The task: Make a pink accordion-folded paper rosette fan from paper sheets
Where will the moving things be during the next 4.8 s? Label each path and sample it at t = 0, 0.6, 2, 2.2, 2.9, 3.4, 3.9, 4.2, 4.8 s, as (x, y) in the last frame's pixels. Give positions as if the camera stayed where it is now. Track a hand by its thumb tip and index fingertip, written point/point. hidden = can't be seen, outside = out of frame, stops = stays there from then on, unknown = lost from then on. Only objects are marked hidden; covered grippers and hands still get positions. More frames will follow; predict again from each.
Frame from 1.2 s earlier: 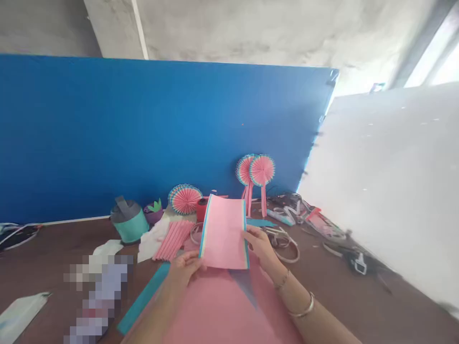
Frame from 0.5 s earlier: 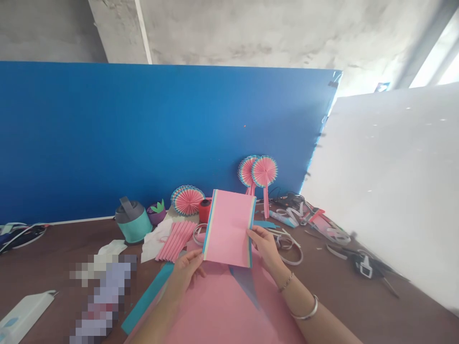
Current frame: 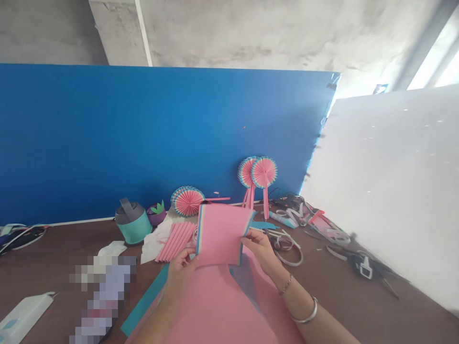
pink paper sheet with blue edge strips: (222, 234) (227, 247) (215, 252) stops
left hand: (200, 254)/(199, 255) (218, 298)/(209, 258) (197, 284)/(206, 281) (205, 285)/(205, 288) (200, 279)/(198, 286) (197, 281)/(199, 285) (198, 287)/(222, 281) (198, 288)/(222, 282) (205, 283)/(225, 281)
right hand: (240, 237)/(238, 238) (240, 244)/(237, 239) (241, 274)/(236, 282) (244, 274)/(239, 279) (241, 267)/(244, 275) (242, 269)/(244, 274) (240, 270)/(239, 273) (243, 269)/(240, 272) (235, 269)/(234, 272)

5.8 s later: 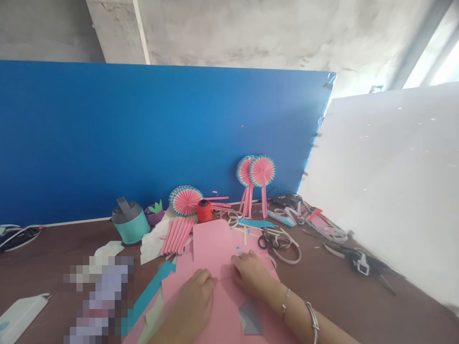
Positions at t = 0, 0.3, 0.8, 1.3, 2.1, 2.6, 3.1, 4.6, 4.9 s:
pink paper sheet with blue edge strips: (213, 248) (214, 250) (214, 249) (214, 249) (214, 249) (214, 249) (214, 249) (239, 232) (228, 242)
left hand: (203, 290)/(217, 288) (198, 271)/(196, 280) (195, 279)/(193, 287) (195, 282)/(193, 282) (194, 283)/(191, 284) (194, 283)/(191, 285) (194, 283)/(191, 285) (229, 253)/(232, 256) (203, 261)/(211, 262)
right hand: (240, 270)/(238, 272) (240, 270)/(238, 273) (240, 269)/(237, 272) (244, 270)/(240, 269) (244, 257)/(250, 263) (237, 263)/(248, 263) (238, 268)/(237, 273) (237, 249)/(238, 259) (247, 262)/(240, 256)

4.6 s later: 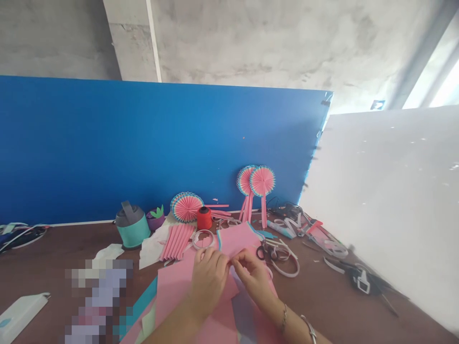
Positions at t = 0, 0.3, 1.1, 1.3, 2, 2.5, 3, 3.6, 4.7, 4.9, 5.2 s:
pink paper sheet with blue edge strips: (237, 241) (226, 250) (211, 253) (209, 259) (211, 245) (208, 255) stops
left hand: (226, 261)/(229, 264) (200, 268)/(208, 270) (193, 270)/(200, 273) (191, 278)/(197, 283) (190, 274)/(193, 281) (193, 284)/(193, 293) (190, 283)/(190, 291) (204, 289)/(209, 298) (195, 284)/(192, 293) (194, 285)/(193, 288) (196, 286)/(216, 287)
right hand: (234, 258)/(235, 268) (243, 272)/(237, 264) (238, 273)/(230, 266) (236, 272)/(228, 271) (234, 272)/(230, 276) (233, 275)/(231, 283) (234, 273)/(236, 282) (235, 286)/(225, 276) (233, 277)/(237, 282) (234, 277)/(236, 278) (233, 280)/(224, 283)

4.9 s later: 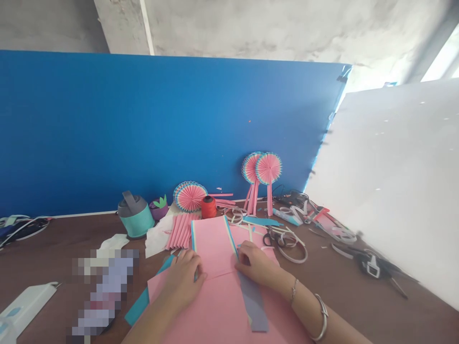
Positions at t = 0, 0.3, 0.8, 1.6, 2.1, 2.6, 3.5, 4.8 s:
pink paper sheet with blue edge strips: (214, 246) (213, 245) (214, 245) (203, 236) (198, 223) (212, 246) stops
left hand: (202, 273)/(201, 276) (204, 274)/(224, 274) (196, 274)/(209, 280) (215, 265)/(213, 266) (189, 258)/(200, 243) (202, 271)/(206, 277) (194, 271)/(189, 280) (194, 271)/(187, 278)
right hand: (241, 264)/(243, 266) (241, 267)/(231, 270) (243, 275)/(234, 276) (236, 264)/(223, 263) (245, 256)/(237, 242) (232, 270)/(232, 274) (238, 264)/(244, 269) (240, 267)/(241, 270)

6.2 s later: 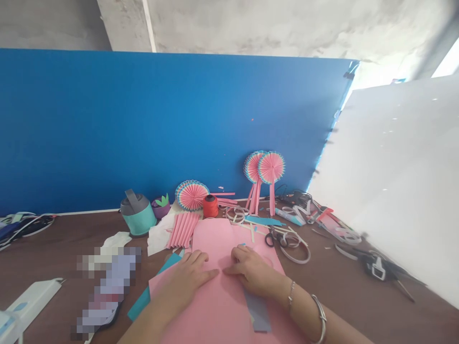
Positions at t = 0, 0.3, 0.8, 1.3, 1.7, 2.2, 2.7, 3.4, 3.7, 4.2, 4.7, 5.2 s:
pink paper sheet with blue edge strips: (214, 246) (215, 245) (215, 246) (214, 246) (218, 239) (202, 243) (209, 239) (213, 248) (213, 249) (212, 246) stops
left hand: (199, 274)/(219, 274) (195, 273)/(209, 280) (193, 272)/(208, 280) (188, 271)/(199, 269) (190, 259)/(194, 260) (211, 261)/(208, 279) (202, 268)/(216, 254) (198, 274)/(197, 282) (194, 274)/(192, 281) (194, 266)/(186, 276) stops
right hand: (238, 273)/(224, 277) (250, 274)/(237, 278) (244, 266)/(241, 269) (245, 271)/(240, 273) (242, 260)/(242, 267) (225, 275)/(221, 277) (233, 266)/(227, 261) (235, 271)/(237, 274) (236, 264)/(243, 273) (237, 261)/(241, 266) stops

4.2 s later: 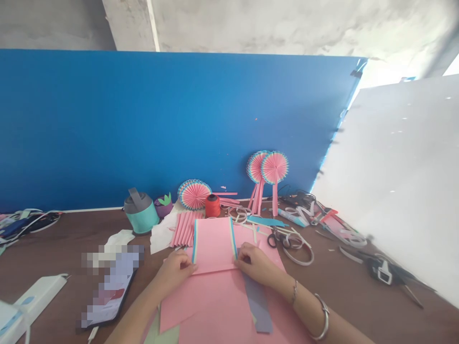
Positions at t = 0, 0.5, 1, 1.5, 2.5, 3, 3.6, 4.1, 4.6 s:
pink paper sheet with blue edge strips: (214, 246) (215, 244) (215, 244) (214, 245) (217, 247) (217, 247) (217, 248) (218, 244) (204, 246)
left hand: (196, 265)/(188, 275) (195, 261)/(185, 273) (195, 264)/(187, 273) (197, 264)/(189, 273) (197, 265)/(190, 273) (196, 263)/(192, 265) (196, 267)/(213, 274) (193, 250)/(198, 246) (208, 255)/(195, 276)
right hand: (239, 261)/(243, 266) (241, 261)/(244, 266) (241, 263)/(244, 266) (242, 263)/(244, 267) (243, 268)/(247, 273) (244, 269)/(243, 268) (243, 280)/(236, 284) (242, 276)/(240, 281) (229, 273)/(221, 278)

